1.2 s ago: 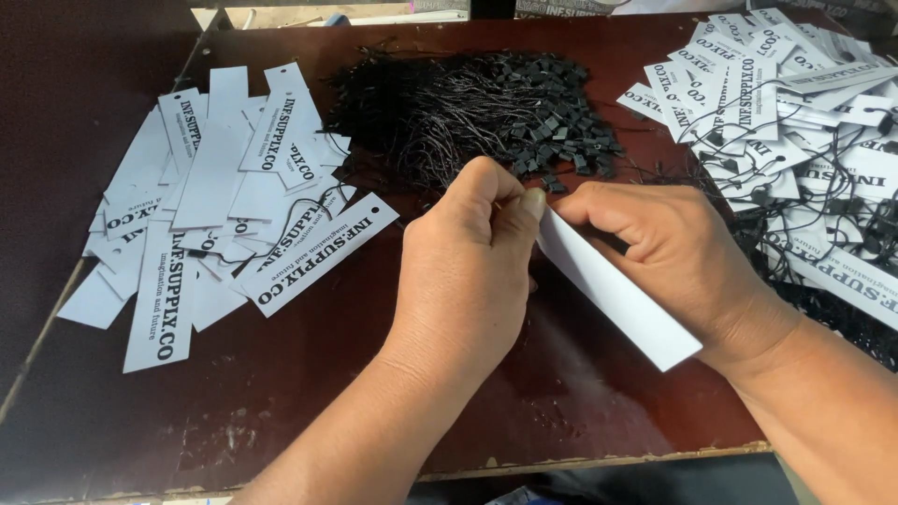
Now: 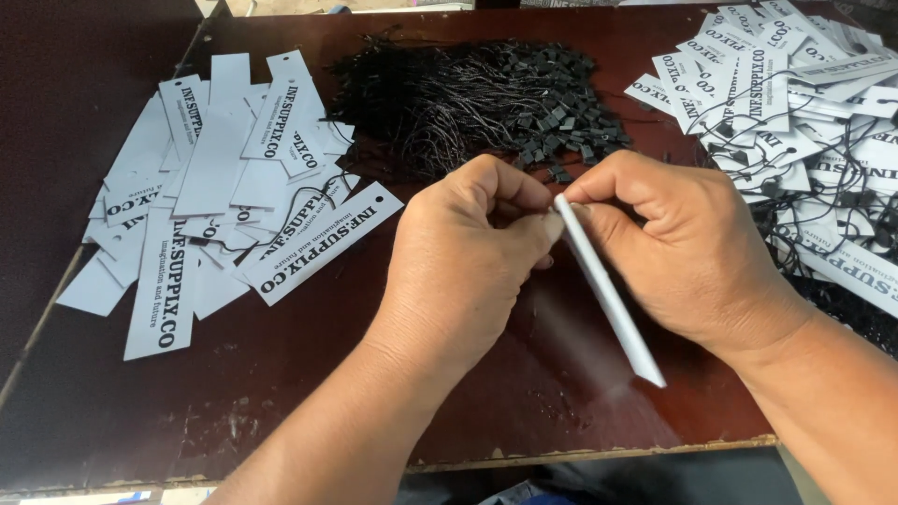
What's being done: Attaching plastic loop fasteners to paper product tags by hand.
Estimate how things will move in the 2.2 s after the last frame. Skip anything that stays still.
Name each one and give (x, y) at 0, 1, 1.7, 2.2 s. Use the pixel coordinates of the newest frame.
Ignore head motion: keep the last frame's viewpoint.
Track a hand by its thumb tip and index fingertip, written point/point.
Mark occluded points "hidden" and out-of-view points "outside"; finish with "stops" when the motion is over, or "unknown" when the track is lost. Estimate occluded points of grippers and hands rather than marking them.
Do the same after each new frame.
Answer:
white printed paper tag: (609, 292) (575, 292) (781, 52) (749, 75)
left hand: (558, 218)/(551, 217) (544, 201)/(541, 221) (501, 200)/(509, 212) (511, 219)/(519, 236)
right hand: (574, 210)/(568, 210) (554, 216)/(544, 191) (739, 106)/(746, 120) (732, 114)/(742, 87)

